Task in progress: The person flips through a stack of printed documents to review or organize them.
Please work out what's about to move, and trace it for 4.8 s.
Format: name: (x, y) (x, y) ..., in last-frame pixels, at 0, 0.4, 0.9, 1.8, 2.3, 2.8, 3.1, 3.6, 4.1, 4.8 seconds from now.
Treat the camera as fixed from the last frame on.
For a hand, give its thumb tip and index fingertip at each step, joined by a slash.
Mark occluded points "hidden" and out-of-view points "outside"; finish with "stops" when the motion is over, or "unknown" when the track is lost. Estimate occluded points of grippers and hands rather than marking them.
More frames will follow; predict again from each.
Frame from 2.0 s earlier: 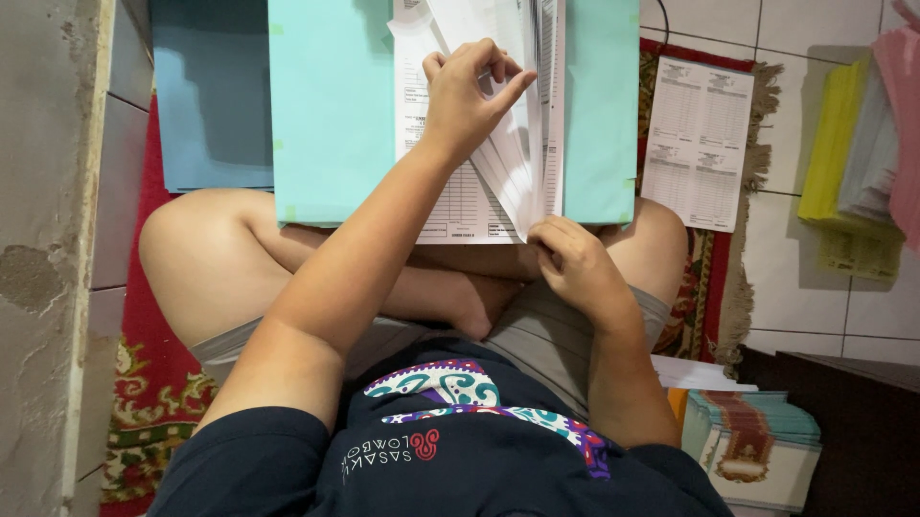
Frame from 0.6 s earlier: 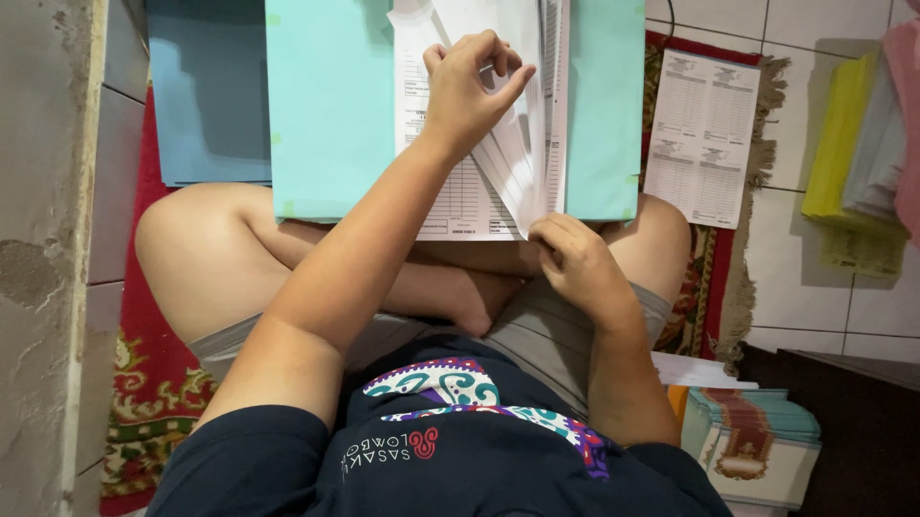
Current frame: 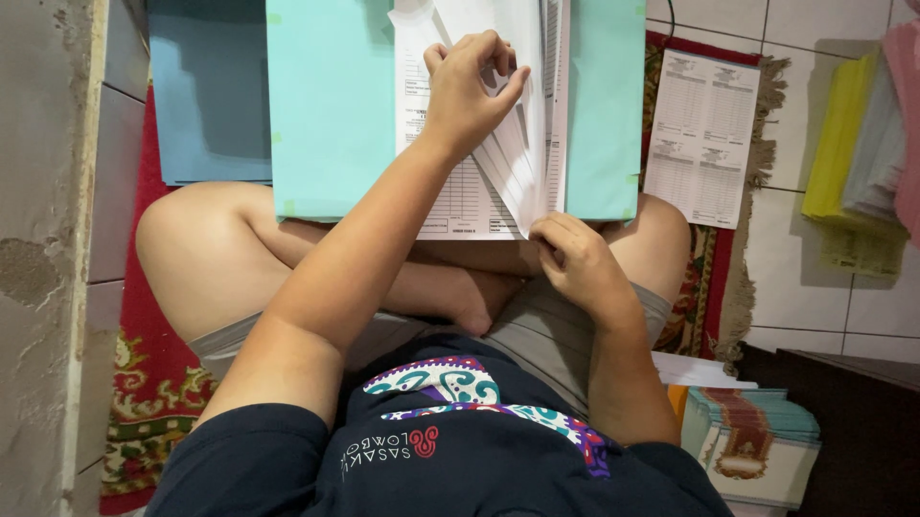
left hand: (524, 73)/(500, 76) (525, 73)/(501, 78) (511, 83)/(528, 23) (530, 60)/(513, 66) (538, 62)/(500, 66) stops

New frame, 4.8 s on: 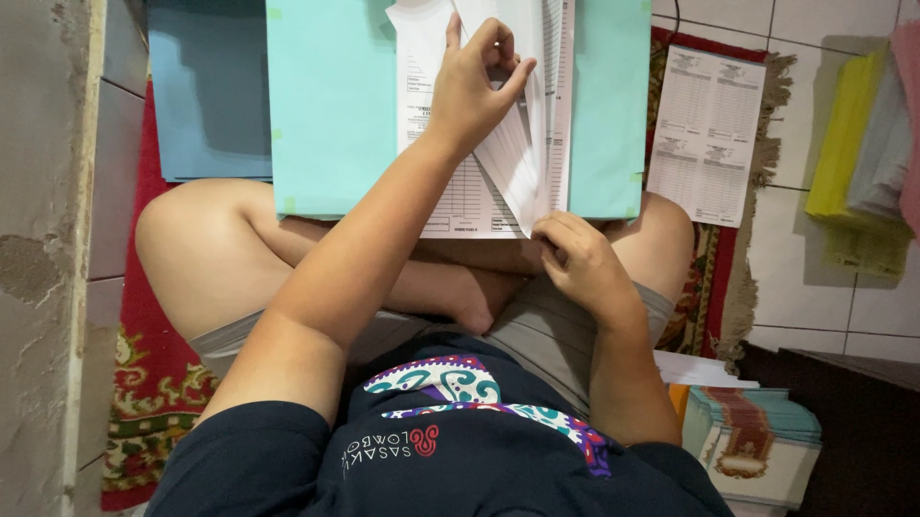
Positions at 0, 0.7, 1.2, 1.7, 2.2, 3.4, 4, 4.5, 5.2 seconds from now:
sheaf of white printed forms: (502, 108) (508, 107) (504, 102) (504, 100) (508, 100) (516, 120) stops
left hand: (531, 63)/(504, 62) (525, 75)/(525, 24) (527, 78)/(533, 86) (549, 104)/(554, 91) (545, 111)/(568, 87) (534, 112)/(551, 104) (570, 105)/(548, 105) (564, 108)/(547, 105) (549, 107)/(532, 110)
right hand: (546, 246)/(533, 236) (545, 244)/(533, 237) (541, 242)/(532, 235) (540, 242)/(529, 233) (537, 239)/(535, 240) (555, 222)/(571, 211) (555, 229)/(549, 221) (555, 228)/(549, 220) (557, 221)/(569, 211)

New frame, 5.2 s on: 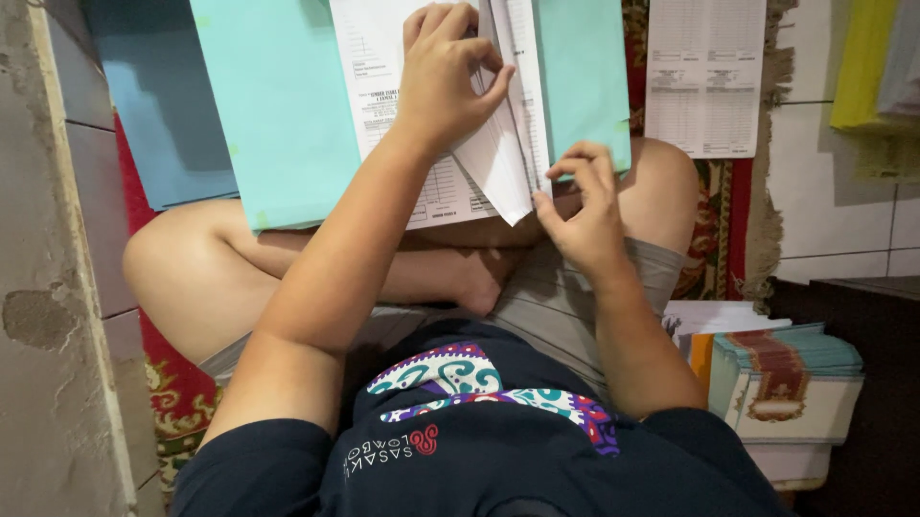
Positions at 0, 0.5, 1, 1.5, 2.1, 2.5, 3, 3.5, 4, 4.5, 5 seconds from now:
sheaf of white printed forms: (477, 92) (478, 90) (476, 92) (475, 95) (477, 95) (481, 94) (468, 77) (451, 77) (422, 72) (477, 50) (526, 60)
left hand: (513, 69)/(494, 76) (508, 69)/(493, 79) (508, 65)/(491, 79) (532, 70)/(497, 79) (512, 64)/(490, 82) (511, 60)/(488, 80) (372, 43)/outside (347, 6)/outside (299, 50)/(288, 24) (348, 124)/(352, 134) (424, 90)/(421, 79)
right hand: (540, 192)/(551, 179) (556, 92)/(549, 73) (536, 119)/(542, 80) (547, 117)/(520, 94) (534, 102)/(543, 65) (529, 90)/(526, 64) (536, 55)/(484, 61) (512, 90)/(507, 70) (538, 89)/(545, 36) (550, 107)/(580, 50) (596, 130)/(608, 84)

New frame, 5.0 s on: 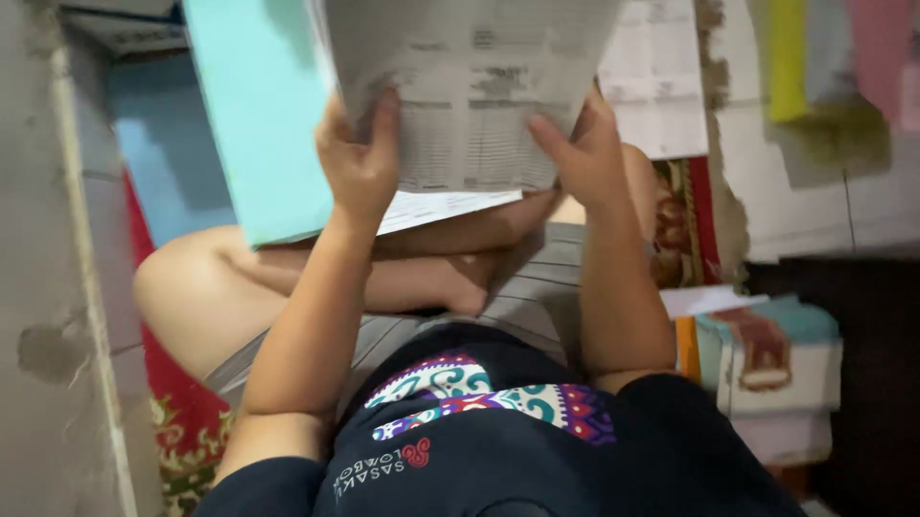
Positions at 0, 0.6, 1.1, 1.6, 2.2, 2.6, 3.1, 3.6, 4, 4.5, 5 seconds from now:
sheaf of white printed forms: (471, 65) (767, 73) (660, 94) (652, 102) (658, 90) (652, 91) (677, 61) (756, 32) (434, 72) (424, 57) (421, 66)
left hand: (388, 92)/(386, 86) (717, 24)/(710, 32) (649, 99)/(617, 84) (624, 130)/(628, 134) (615, 130)/(621, 140) (621, 132)/(624, 140) (671, 104)/(654, 85) (442, 24)/(475, 13) (290, 78)/(288, 74) (286, 109)/(270, 94) (269, 86)/(278, 49)
right hand: (541, 120)/(547, 83) (763, 124)/(784, 123) (666, 152)/(677, 141) (680, 145)/(669, 146) (652, 126)/(651, 122) (657, 132)/(655, 121) (680, 118)/(694, 100) (833, 114)/(837, 105) (588, 68)/(585, 18) (568, 61)/(593, 31) (586, 36)/outside

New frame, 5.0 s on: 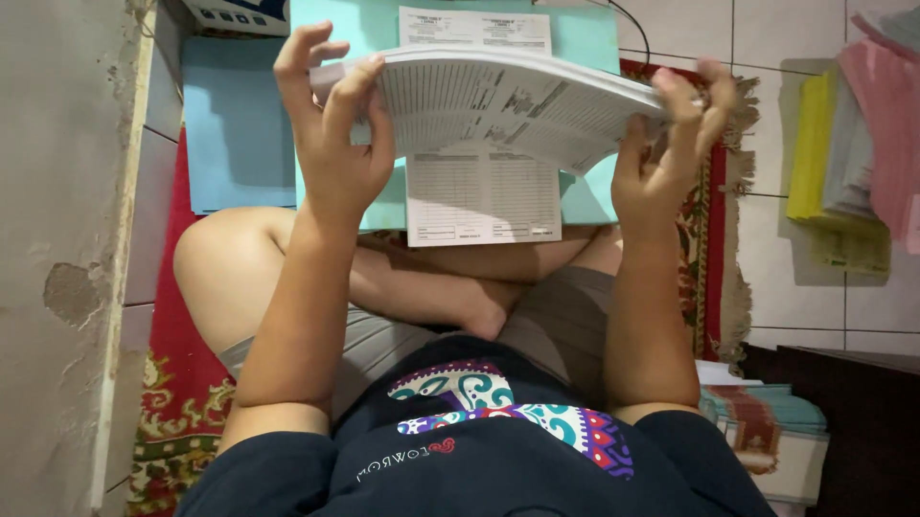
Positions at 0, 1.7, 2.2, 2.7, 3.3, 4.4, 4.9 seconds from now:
sheaf of white printed forms: (496, 103) (674, 174) (694, 159) (675, 153) (663, 126) hidden hidden
right hand: (641, 108)/(664, 75) (700, 251)/(712, 238) (674, 201)/(684, 190) (665, 195)/(672, 198) (686, 194)/(689, 196) (230, 211)/(250, 205) (276, 203)/(293, 197)

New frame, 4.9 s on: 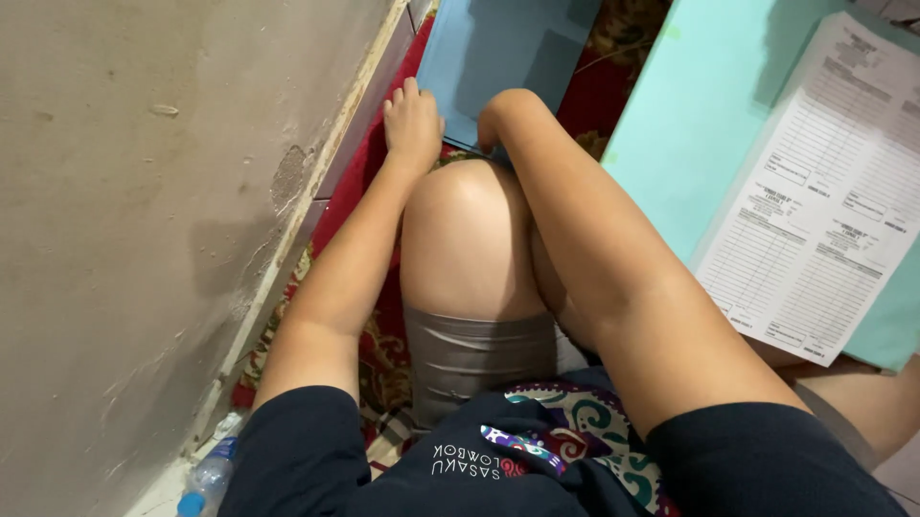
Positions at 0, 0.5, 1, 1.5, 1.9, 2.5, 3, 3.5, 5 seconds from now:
blue paper sheet: (503, 55) (497, 60) (508, 56) (740, 132) outside (910, 298) (898, 285) outside outside
left hand: (441, 120)/(424, 99) (433, 106)/(415, 91) (418, 85)/(421, 76) (625, 279)/(600, 246) outside (824, 255)/(844, 251) (819, 258)/(838, 257) (796, 256)/(817, 253) (871, 246)/(866, 236)
right hand: (487, 151)/(499, 148) (467, 149)/(485, 138) (459, 128)/(459, 123) (771, 328)/(761, 303) outside (856, 340)/(850, 340) (836, 334)/(819, 332) (892, 360)/(892, 352) (817, 350)/(841, 342)

